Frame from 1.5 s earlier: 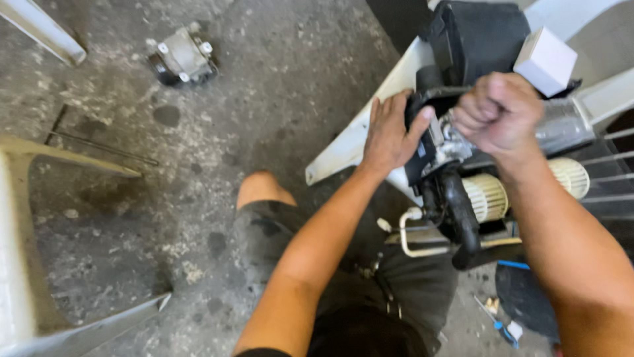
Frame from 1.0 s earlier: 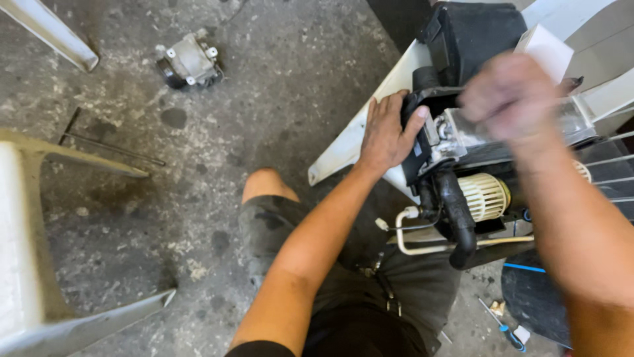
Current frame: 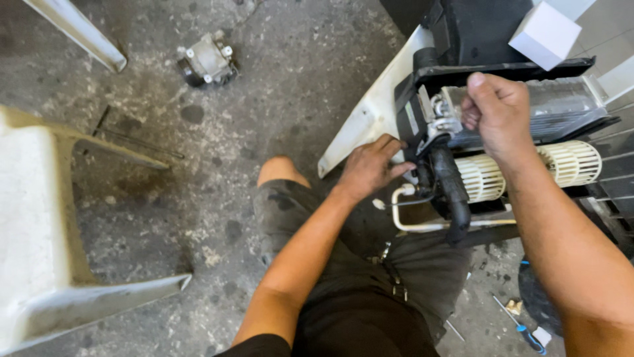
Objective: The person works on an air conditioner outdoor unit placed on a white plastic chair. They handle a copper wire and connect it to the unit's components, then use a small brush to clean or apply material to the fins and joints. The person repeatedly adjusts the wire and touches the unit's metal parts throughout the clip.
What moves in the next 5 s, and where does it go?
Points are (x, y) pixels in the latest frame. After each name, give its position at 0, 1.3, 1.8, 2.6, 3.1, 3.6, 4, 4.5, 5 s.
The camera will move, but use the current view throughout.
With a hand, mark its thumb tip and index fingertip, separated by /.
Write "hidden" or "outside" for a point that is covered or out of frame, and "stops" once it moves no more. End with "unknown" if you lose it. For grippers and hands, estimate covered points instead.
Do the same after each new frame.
air conditioner evaporator and blower unit: (485, 144) (484, 150) (488, 148) (508, 148) (498, 143) (486, 135) (487, 130) (545, 154) (545, 154)
small white cardboard box: (545, 36) (545, 36) (545, 36) (545, 36) (545, 36) (518, 41) (579, 90) (538, 175) (531, 150)
left hand: (413, 168)/(403, 147) (376, 207)/(380, 189) (367, 200)/(372, 189) (501, 94)/(498, 51) (475, 97)/(464, 66) (478, 78)/(462, 67) (482, 68)/(466, 66) (503, 169)/(519, 104) (489, 172)/(497, 140)
right hand: (477, 75)/(470, 106) (545, 240)/(529, 243) (512, 226)/(505, 224) (512, 223)/(504, 220) (569, 164)/(603, 157) (487, 52)/(535, 18) outside/(591, 62) outside/(555, 126) (594, 190)/(592, 127)

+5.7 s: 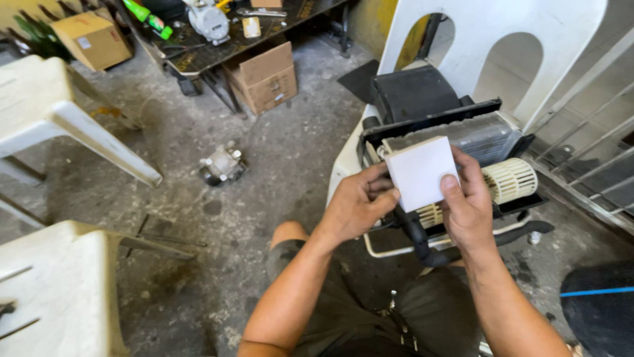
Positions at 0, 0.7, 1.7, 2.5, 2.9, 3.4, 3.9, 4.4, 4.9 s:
small white cardboard box: (422, 173) (472, 161) hidden hidden hidden hidden hidden hidden hidden
thermostat with copper wire: hidden hidden (345, 193) (395, 176) (356, 186) (356, 180) (383, 167) (382, 141) (384, 93)
left hand: (397, 194)/(399, 164) (349, 181)/(361, 175) (335, 176)/(337, 172) (374, 173)/(376, 157) (348, 153)/(356, 162) (359, 149)/(351, 163) (409, 179)/(400, 168) (378, 114)/(376, 108) (391, 92)/(374, 74)
right hand: (449, 178)/(446, 150) (492, 175)/(476, 160) (538, 208)/(545, 145) (412, 180)/(403, 180) (402, 214)/(411, 219) (409, 200)/(396, 191) (431, 182)/(421, 179) (432, 165)/(420, 166) (424, 156)/(408, 159)

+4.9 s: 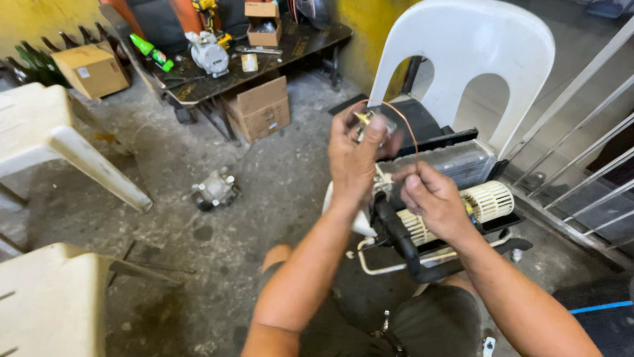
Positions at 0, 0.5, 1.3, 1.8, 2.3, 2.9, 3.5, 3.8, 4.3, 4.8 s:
air conditioner evaporator and blower unit: (441, 169) (441, 169) (441, 169) (441, 169) (441, 169) (441, 169) (441, 169) (393, 187) (408, 190) (430, 214)
thermostat with copper wire: (371, 124) (348, 129) (410, 211) (437, 217) (438, 197) (404, 183) (553, 299) (475, 276) (555, 255) (609, 231)
white plastic chair with arched back slots: (446, 89) (446, 89) (446, 89) (446, 89) (446, 89) (446, 89) (446, 89) (446, 89) (446, 89) (391, 130)
left hand: (377, 124)/(362, 108) (340, 132)/(345, 127) (377, 236)/(394, 211) (348, 223)/(369, 203) (326, 212)/(345, 187) (324, 207)/(329, 180) (360, 181)/(353, 167) (361, 167)/(350, 146) (310, 161)/(311, 162) (335, 267)/(338, 277)
right hand: (410, 181)/(396, 184) (426, 187)/(416, 170) (455, 219)/(430, 204) (488, 239)/(464, 228) (531, 207)/(528, 199) (518, 221)/(522, 215) (508, 295)/(496, 291) (448, 283)/(456, 266) (482, 268)/(493, 257) (539, 280)/(545, 263)

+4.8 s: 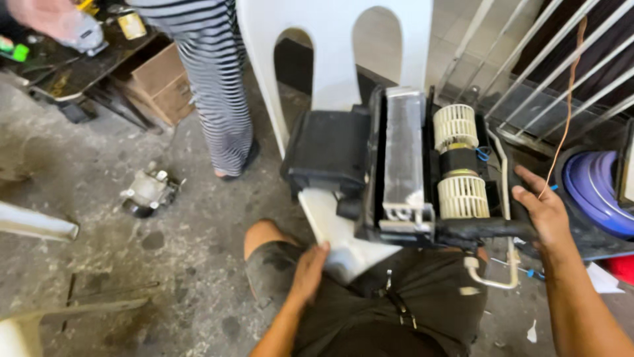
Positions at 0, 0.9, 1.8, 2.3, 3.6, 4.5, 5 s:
air conditioner evaporator and blower unit: (408, 167) (407, 149) (435, 135) (448, 148) stops
thermostat with copper wire: (569, 124) (532, 146) (517, 228) (512, 315) (455, 329) (483, 306) (471, 315)
white plastic chair with arched back slots: (335, 79) (338, 54) (338, 49) stops
left hand: (323, 246)/(328, 252) (354, 251)/(337, 238) (385, 217)/(390, 200) (381, 215)/(382, 201) (380, 216)/(378, 205) (382, 216)/(381, 204) (384, 212)/(386, 201)
right hand: (515, 190)/(515, 171) (505, 181)/(504, 167) (597, 283)/(569, 271) outside/(569, 355) outside outside outside

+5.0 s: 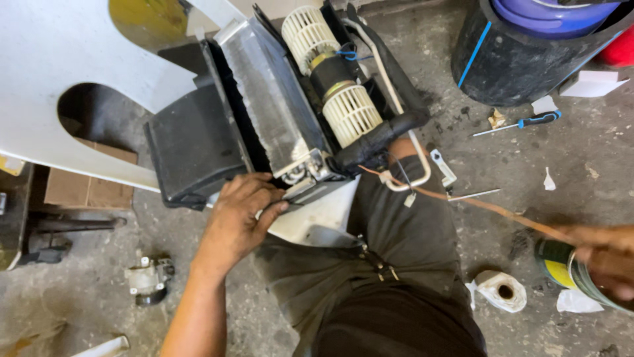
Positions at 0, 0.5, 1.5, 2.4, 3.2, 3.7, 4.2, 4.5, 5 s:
air conditioner evaporator and blower unit: (282, 111) (284, 108) (287, 105) (304, 89) (305, 86) (305, 85) (298, 88) stops
thermostat with copper wire: (471, 202) (475, 195) (454, 219) (459, 215) (454, 205) (399, 154) (359, 160) (548, 206) (547, 212)
left hand: (287, 207)/(283, 195) (284, 210)/(282, 196) (283, 207)/(278, 195) (340, 180)/(328, 146) (339, 179)/(326, 148) (344, 175)/(330, 144) stops
right hand: (579, 258)/(552, 246) (588, 246)/(560, 230) (569, 282)/(534, 255) (564, 279)/(535, 249) (543, 240)/(518, 210) (433, 174)/(405, 149) (402, 180)/(371, 156) (398, 178)/(371, 152) (401, 172)/(369, 154)

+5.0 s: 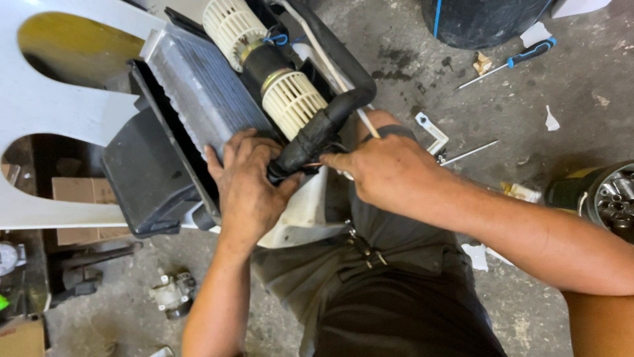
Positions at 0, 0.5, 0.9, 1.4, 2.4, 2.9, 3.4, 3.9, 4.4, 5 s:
air conditioner evaporator and blower unit: (233, 107) (233, 107) (234, 107) (233, 111) (221, 139) (233, 147) (230, 145) (222, 148) (215, 144) (228, 137)
thermostat with copper wire: (521, 192) (504, 185) (315, 163) (507, 192) (464, 220) (448, 231) (378, 210) (370, 207) (332, 192) hidden
left hand: (300, 180)/(278, 154) (301, 181)/(278, 154) (300, 181)/(280, 156) (301, 184)/(280, 156) (260, 185)/(236, 162) (268, 185)/(254, 164) (266, 187)/(255, 164) (256, 193)/(246, 172) (253, 190)/(245, 171) (307, 162)/(300, 142)
right hand: (361, 172)/(326, 157) (358, 171)/(327, 161) (358, 172)/(325, 160) (347, 175)/(322, 164) (373, 163)/(349, 156) (388, 148)/(379, 152) (363, 162)/(353, 160) (370, 158)/(353, 159) (357, 162)/(335, 161) (338, 167)/(330, 161)

